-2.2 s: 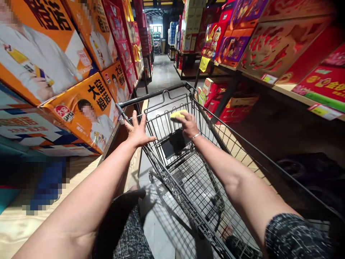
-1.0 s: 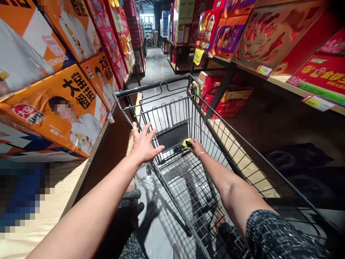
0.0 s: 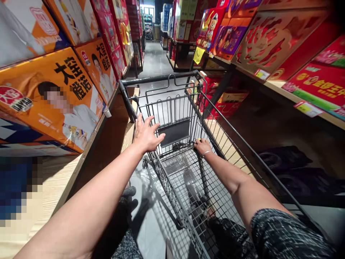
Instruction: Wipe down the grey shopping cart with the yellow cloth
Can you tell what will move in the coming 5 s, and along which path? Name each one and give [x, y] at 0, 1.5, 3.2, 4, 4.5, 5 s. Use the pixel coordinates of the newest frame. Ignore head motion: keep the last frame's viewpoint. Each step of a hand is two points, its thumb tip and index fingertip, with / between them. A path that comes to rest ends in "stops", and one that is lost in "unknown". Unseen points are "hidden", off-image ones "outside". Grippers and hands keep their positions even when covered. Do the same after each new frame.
grey wire shopping cart: [189, 158] [195, 175] [194, 161] [190, 158] [190, 156] [190, 153]
yellow cloth with black grip: [198, 142] [211, 176] [174, 163] [176, 168] [162, 128] [160, 154]
left hand: [164, 134]/[159, 126] [168, 157]/[171, 146] [166, 146]/[173, 131] [160, 138]/[157, 124] [161, 154]/[155, 135] [161, 161]/[153, 141]
right hand: [197, 146]/[194, 148] [206, 171]/[205, 169] [178, 174]/[170, 164] [167, 175]/[168, 172] [161, 136]/[163, 122] [159, 160]/[158, 151]

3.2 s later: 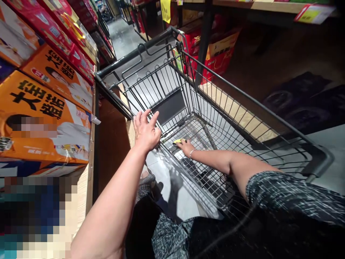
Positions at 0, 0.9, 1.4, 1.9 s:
grey wire shopping cart: [189, 133] [185, 132] [182, 129] [181, 127]
yellow cloth with black grip: [178, 142] [181, 145] [150, 114] [161, 139]
left hand: [157, 129]/[158, 113] [148, 125]/[141, 113] [155, 139]/[143, 124] [156, 145]/[143, 130]
right hand: [184, 149]/[175, 144] [174, 154]/[175, 151] [153, 122]/[149, 108] [162, 144]/[158, 136]

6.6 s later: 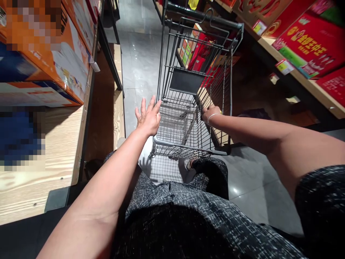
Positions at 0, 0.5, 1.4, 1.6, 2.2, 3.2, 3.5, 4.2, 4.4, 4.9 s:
grey wire shopping cart: [190, 99] [192, 97] [198, 100] [197, 99] [207, 101] [242, 128] [235, 129] [226, 118] [218, 116] [211, 109]
yellow cloth with black grip: [204, 112] [216, 115] [242, 121] [249, 105] [210, 98] [151, 134] [166, 136] [131, 130] [154, 128] [162, 121]
left hand: [158, 116]/[162, 100] [159, 117]/[167, 109] [219, 146]/[213, 132] [222, 151]/[222, 132] [139, 111]/[135, 101] [134, 161]/[144, 111] [118, 180]/[153, 117] [50, 142]/[139, 94] [62, 136]/[141, 99] [130, 123]/[145, 110]

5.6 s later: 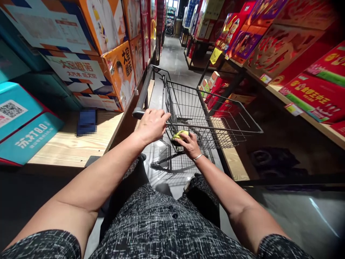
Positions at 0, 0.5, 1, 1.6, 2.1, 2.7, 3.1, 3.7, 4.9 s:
yellow cloth with black grip: [181, 137] [176, 141] [183, 129] [187, 147] [176, 117] [193, 120] [192, 120] [190, 123] [189, 146]
left hand: [165, 123]/[169, 116] [164, 122]/[167, 117] [167, 121]/[166, 117] [165, 117]/[162, 116] [166, 113]/[161, 116] [170, 126]/[172, 122] [168, 126]/[169, 120] [178, 125]/[180, 119] [168, 120]/[171, 115]
right hand: [181, 142]/[175, 139] [177, 147]/[171, 145] [184, 135]/[178, 131] [189, 150]/[183, 149] [178, 124]/[173, 116] [194, 127]/[193, 116] [194, 126]/[190, 119] [191, 130]/[186, 124] [190, 149]/[187, 148]

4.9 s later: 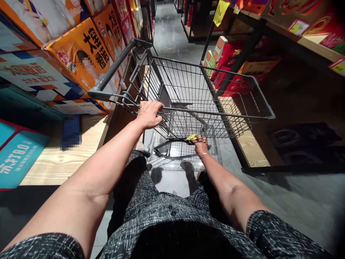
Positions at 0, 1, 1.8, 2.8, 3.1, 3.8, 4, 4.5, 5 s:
grey wire shopping cart: [190, 101] [187, 99] [185, 101] [190, 103] [193, 101] [194, 96] stops
yellow cloth with black grip: [192, 139] [195, 132] [195, 107] [239, 115] [256, 111] [207, 135] [212, 130] [219, 132] [210, 116]
left hand: [159, 117]/[163, 109] [181, 117]/[185, 106] [180, 118]/[184, 110] [188, 115]/[189, 109] [209, 123]/[213, 110] [202, 115]/[208, 109] [200, 113]/[206, 107] [199, 112]/[205, 109] [200, 109]/[206, 108]
right hand: [193, 142]/[190, 142] [198, 139]/[194, 134] [200, 118]/[194, 105] [242, 125]/[239, 112] [257, 121]/[258, 109] [209, 141]/[206, 136] [215, 136]/[212, 129] [222, 137]/[218, 130] [211, 125]/[206, 117]

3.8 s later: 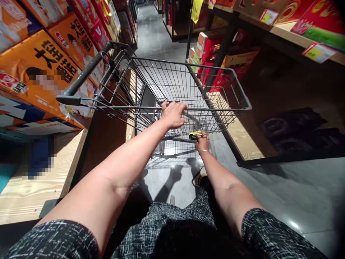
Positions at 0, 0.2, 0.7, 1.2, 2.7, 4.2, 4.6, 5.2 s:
grey wire shopping cart: [170, 99] [169, 98] [171, 97] [171, 97] [169, 100] [161, 108] stops
yellow cloth with black grip: [195, 135] [199, 130] [205, 132] [193, 117] [221, 128] [178, 139] [207, 154] [189, 168]
left hand: [181, 118]/[186, 111] [179, 117]/[185, 110] [178, 116]/[183, 112] [179, 112]/[185, 110] [177, 116]/[177, 111] [171, 141]/[183, 126] [177, 148]/[186, 136] [178, 147]/[185, 140]
right hand: [198, 141]/[194, 136] [202, 136]/[199, 129] [208, 137]/[204, 130] [194, 126]/[189, 118] [225, 137]/[221, 125] [188, 152]/[175, 140] [216, 163]/[204, 154] [186, 175]/[178, 171]

